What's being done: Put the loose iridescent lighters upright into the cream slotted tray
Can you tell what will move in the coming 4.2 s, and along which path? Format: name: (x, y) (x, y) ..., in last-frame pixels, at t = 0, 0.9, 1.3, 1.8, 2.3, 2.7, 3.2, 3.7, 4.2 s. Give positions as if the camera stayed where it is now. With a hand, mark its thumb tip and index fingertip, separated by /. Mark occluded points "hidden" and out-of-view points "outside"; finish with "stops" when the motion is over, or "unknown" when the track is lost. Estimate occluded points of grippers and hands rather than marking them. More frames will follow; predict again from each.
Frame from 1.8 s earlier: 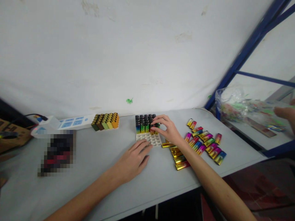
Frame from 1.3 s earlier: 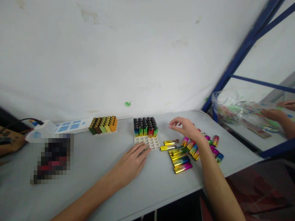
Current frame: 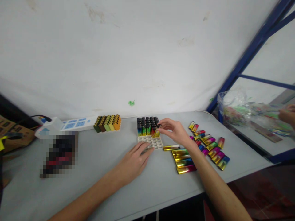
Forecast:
gold iridescent lighter: (157, 132) (151, 135) (150, 133) stops
gold iridescent lighter: (171, 148) (171, 148) (171, 148) (171, 148) (170, 148) (171, 138) (150, 135) (146, 133) (142, 133)
right hand: (157, 131)/(157, 125) (151, 131)/(150, 129) (151, 130)/(149, 128) (149, 132)/(148, 129) (174, 144)/(173, 143) (173, 139)/(174, 137) (149, 136)/(151, 131) (142, 132)/(149, 130) (139, 133)/(145, 131)

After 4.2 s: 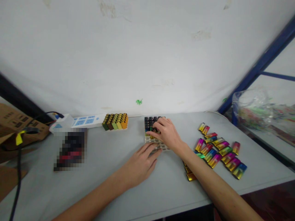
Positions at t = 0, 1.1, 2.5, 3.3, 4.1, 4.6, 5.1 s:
pink-gold iridescent lighter: (192, 177) (197, 177) (159, 124) (156, 131) (150, 134) stops
blue-gold iridescent lighter: (189, 169) (195, 169) hidden hidden (186, 146) stops
green-gold iridescent lighter: hidden (191, 160) hidden (187, 138) stops
gold iridescent lighter: hidden (192, 164) hidden hidden (183, 140) stops
blue-gold iridescent lighter: hidden (190, 156) hidden (186, 132) stops
right hand: (146, 133)/(153, 131) (191, 174)/(186, 151) (157, 125)/(152, 119) (150, 135)/(150, 131) (145, 135)/(147, 133) (144, 135)/(146, 133) (156, 127)/(155, 124)

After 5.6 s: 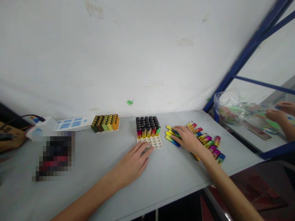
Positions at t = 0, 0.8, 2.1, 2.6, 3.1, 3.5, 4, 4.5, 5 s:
green-gold iridescent lighter: (174, 133) (178, 122) (158, 130) (159, 131) stops
gold iridescent lighter: (172, 136) (172, 136) (172, 136) (172, 136) (172, 136) (172, 136) (172, 136) (172, 136) (169, 128)
right hand: (173, 135)/(172, 129) (173, 121)/(170, 121) (156, 128)/(153, 122) (158, 130)/(157, 126) (157, 131)/(156, 127) (155, 133)/(164, 131) (154, 133)/(163, 132) (166, 130)/(168, 130) (170, 127)/(170, 125)

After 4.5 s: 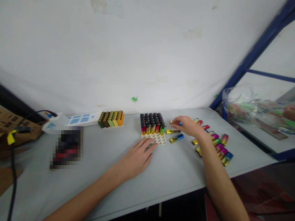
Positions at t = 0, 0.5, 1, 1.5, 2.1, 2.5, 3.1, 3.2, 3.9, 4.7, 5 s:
gold iridescent lighter: (173, 131) (173, 123) (172, 128) (159, 129) stops
blue-gold iridescent lighter: (177, 123) (178, 123) (180, 123) (180, 123) (180, 123) (180, 123) (180, 123) (177, 121) (175, 115) (154, 127) (154, 129)
right hand: (171, 127)/(172, 127) (174, 124)/(174, 122) (170, 126)/(170, 124) (154, 128)/(159, 127) (154, 130)/(158, 128) (153, 132)/(158, 128) (178, 121)/(177, 118) (179, 124)/(178, 122) (173, 116)/(173, 115) (153, 131)/(151, 125) (153, 132)/(150, 128)

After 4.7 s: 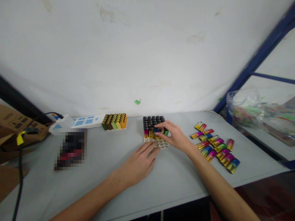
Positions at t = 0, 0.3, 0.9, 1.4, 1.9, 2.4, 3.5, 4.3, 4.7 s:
blue-gold iridescent lighter: hidden hidden hidden (178, 140) (177, 124) (160, 130) (153, 134) stops
left hand: (155, 158)/(161, 149) (155, 158)/(161, 149) (154, 158)/(161, 150) (153, 158)/(161, 150) (154, 158)/(160, 149) (158, 163)/(162, 153) stops
right hand: (156, 134)/(154, 128) (156, 136)/(153, 131) (159, 132)/(156, 127) (184, 145)/(182, 141) (178, 127)/(176, 123) (162, 133)/(161, 127) (154, 134)/(150, 129) (165, 122)/(162, 117) (191, 125)/(193, 123)

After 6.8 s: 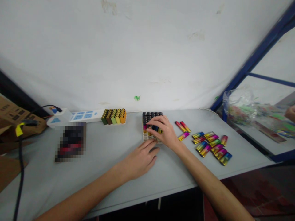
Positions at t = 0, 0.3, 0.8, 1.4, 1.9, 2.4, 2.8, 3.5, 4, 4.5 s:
red-gold iridescent lighter: (180, 126) (180, 126) (180, 126) (180, 126) (180, 126) (170, 120) stops
red-gold iridescent lighter: (185, 126) (185, 126) (185, 126) (185, 126) (185, 126) (175, 118) (174, 119) (169, 123) (166, 128) (164, 130)
pink-gold iridescent lighter: (183, 136) (183, 136) (183, 136) (183, 136) (183, 136) (168, 136) stops
bunch of iridescent lighters: (212, 145) (212, 145) (212, 145) (212, 145) (197, 138) (182, 134) (179, 136) stops
right hand: (147, 130)/(146, 125) (148, 129)/(147, 125) (146, 130)/(144, 127) (204, 124)/(203, 120) (192, 135)/(193, 127) (179, 119)/(179, 116) (174, 116)/(176, 116) (170, 119)/(169, 116) (169, 130)/(170, 125) (164, 134)/(166, 131)

